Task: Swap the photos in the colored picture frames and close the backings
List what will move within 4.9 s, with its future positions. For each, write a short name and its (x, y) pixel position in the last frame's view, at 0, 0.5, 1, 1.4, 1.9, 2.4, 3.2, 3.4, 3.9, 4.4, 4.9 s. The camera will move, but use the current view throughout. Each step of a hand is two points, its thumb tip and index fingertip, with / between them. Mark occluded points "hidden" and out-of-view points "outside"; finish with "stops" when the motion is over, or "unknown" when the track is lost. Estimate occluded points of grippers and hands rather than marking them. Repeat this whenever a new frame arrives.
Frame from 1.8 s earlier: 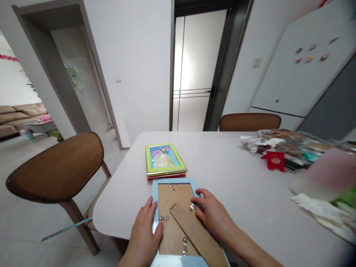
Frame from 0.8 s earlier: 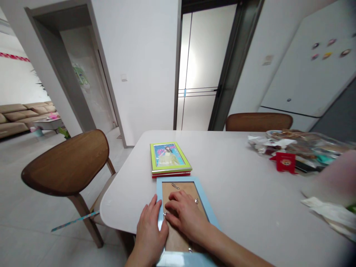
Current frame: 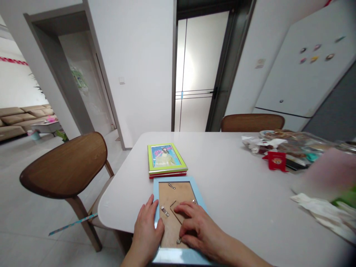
light blue picture frame: (182, 216) (182, 215) (189, 214) (187, 213) (190, 213) (193, 214) stops
brown backing board with stand: (180, 214) (180, 214) (149, 208) (133, 211) (127, 212) stops
pink portrait photo with cream back: hidden hidden (187, 214) (186, 213) (190, 210) (156, 207) (158, 205) (156, 187) (199, 211) (194, 212) (192, 214)
left hand: (158, 219)/(158, 201) (159, 216)/(158, 200) (136, 198)/(136, 195) (123, 202)/(122, 202) (191, 242)/(183, 205) (142, 224)/(137, 208) (152, 232)/(163, 211) (149, 213)/(151, 196) (171, 230)/(168, 208) (185, 252)/(184, 226) (193, 265)/(188, 225)
right hand: (185, 241)/(180, 241) (189, 222)/(181, 205) (191, 203)/(188, 191) (203, 201)/(200, 184) (203, 196)/(203, 177) (210, 197)/(208, 184) (184, 205)/(179, 193) (177, 202)/(174, 195) (206, 193)/(199, 182) (200, 196)/(196, 189) (196, 197)/(197, 187)

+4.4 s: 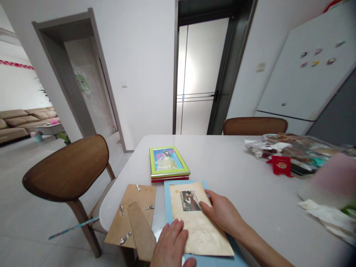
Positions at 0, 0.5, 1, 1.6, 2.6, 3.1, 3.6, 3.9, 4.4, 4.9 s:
brown backing board with stand: (133, 214) (133, 214) (133, 214) (133, 214) (136, 214) (192, 220) (191, 216) stops
left hand: (189, 261)/(188, 233) outside/(192, 232) (191, 265)/(193, 254) outside/(190, 257) (119, 236)/(122, 217) (183, 255)/(183, 230) (193, 260)/(187, 235) outside/(187, 247) outside/(186, 248) outside/(186, 253)
right hand: (204, 201)/(199, 194) (200, 202)/(201, 192) (204, 203)/(200, 196) (176, 213)/(173, 208) (140, 245)/(139, 213) (220, 248)/(204, 224) (211, 230)/(202, 215) (208, 205)/(202, 205) (209, 207)/(204, 211) (180, 214)/(176, 218)

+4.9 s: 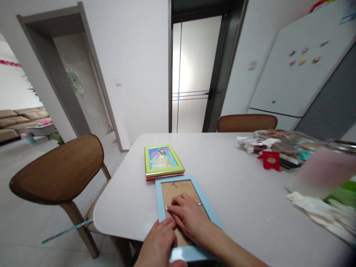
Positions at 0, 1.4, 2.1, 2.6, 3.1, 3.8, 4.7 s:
light blue picture frame: (184, 214) (183, 216) (184, 216) (185, 215) (206, 196) (228, 185) (227, 190)
brown backing board with stand: (182, 209) (182, 209) (182, 209) (184, 213) (193, 194) hidden hidden
left hand: outside/(179, 249) outside/(179, 248) outside/(177, 251) outside/(190, 243) (226, 254)/(205, 223) (211, 210)/(208, 195) (149, 179)/(143, 172)
right hand: (173, 212)/(170, 215) (175, 182)/(176, 185) (197, 254)/(186, 253) (214, 215)/(207, 205) unknown

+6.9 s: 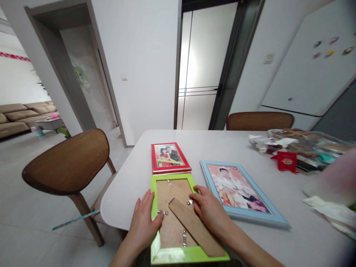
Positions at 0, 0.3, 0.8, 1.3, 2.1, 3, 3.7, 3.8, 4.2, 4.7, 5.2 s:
lime green picture frame: (182, 215) (182, 215) (182, 215) (182, 216) (181, 215) (182, 216) (186, 219) (186, 217) stops
brown backing board with stand: (181, 213) (181, 213) (181, 213) (181, 213) (181, 213) (181, 214) (154, 207) (138, 209) (127, 213) (115, 217) (115, 217)
photo of woman in yellow dress: (169, 155) (169, 155) (169, 155) (169, 155) (169, 155) (169, 155) (169, 155) (169, 155) (187, 213) (187, 209) (149, 209)
left hand: (159, 214)/(155, 193) (158, 213)/(154, 194) (158, 213)/(154, 193) (158, 214)/(155, 194) (156, 215)/(154, 195) (158, 214)/(156, 195) (138, 195)/(140, 197) (126, 198)/(128, 199) (114, 201)/(111, 192) (212, 251)/(199, 207) (134, 221)/(130, 203)
right hand: (195, 201)/(188, 198) (190, 196)/(184, 196) (170, 183)/(168, 185) unknown

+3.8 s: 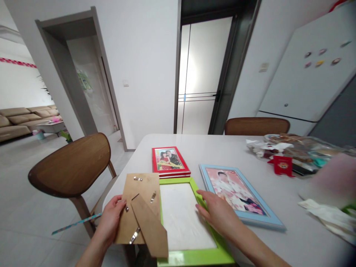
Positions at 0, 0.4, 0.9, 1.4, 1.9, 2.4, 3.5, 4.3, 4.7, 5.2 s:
brown backing board with stand: (141, 209) (129, 213) (122, 211) (122, 211) (122, 211) (122, 211) (122, 211) (122, 211) (128, 209) (183, 212)
photo of woman in yellow dress: (186, 216) (187, 215) (186, 209) (150, 210) (152, 216) (155, 208) (188, 212) (186, 214) (183, 215) hidden
left hand: (129, 199)/(130, 200) (117, 202)/(114, 193) (210, 250)/(198, 208) (137, 221)/(132, 203) (134, 228)/(133, 216) (150, 239)/(160, 209) (176, 240)/(176, 215) (144, 253)/(149, 217) (118, 229)/(124, 212) (174, 244)/(180, 225)
right hand: (199, 203)/(196, 192) (205, 202)/(198, 185) (201, 196)/(203, 179) (206, 199)/(203, 186) (202, 202)/(199, 196) (166, 201)/(170, 179) (196, 196)/(188, 187) (190, 198)/(190, 192) (134, 236)/(139, 207) (202, 241)/(194, 216)

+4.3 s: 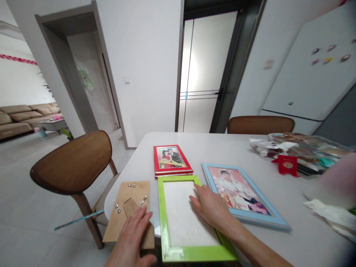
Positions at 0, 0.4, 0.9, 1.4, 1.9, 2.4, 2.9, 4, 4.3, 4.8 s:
lime green picture frame: (189, 215) (189, 215) (189, 215) (188, 214) (187, 212) (187, 214) (186, 215) (187, 214) (187, 214) (204, 201)
brown backing board with stand: (130, 211) (131, 207) (187, 211) (187, 212) (186, 212) (186, 212) (186, 212) (186, 212) (186, 212) (196, 193)
left hand: (147, 251)/(151, 215) (120, 226)/(126, 209) (177, 242)/(183, 224) (184, 244)/(189, 231) outside/(183, 239) outside/(184, 246) outside/(183, 249) outside/(180, 249) outside/(183, 243) (199, 240)/(194, 231)
right hand: (192, 197)/(193, 190) (137, 234)/(141, 206) (206, 240)/(198, 215) (211, 244)/(201, 221) (201, 205)/(196, 204) (197, 239)/(186, 234) (195, 245)/(184, 240) (174, 181)/(174, 184) (177, 176)/(177, 181) (200, 204)/(188, 209)

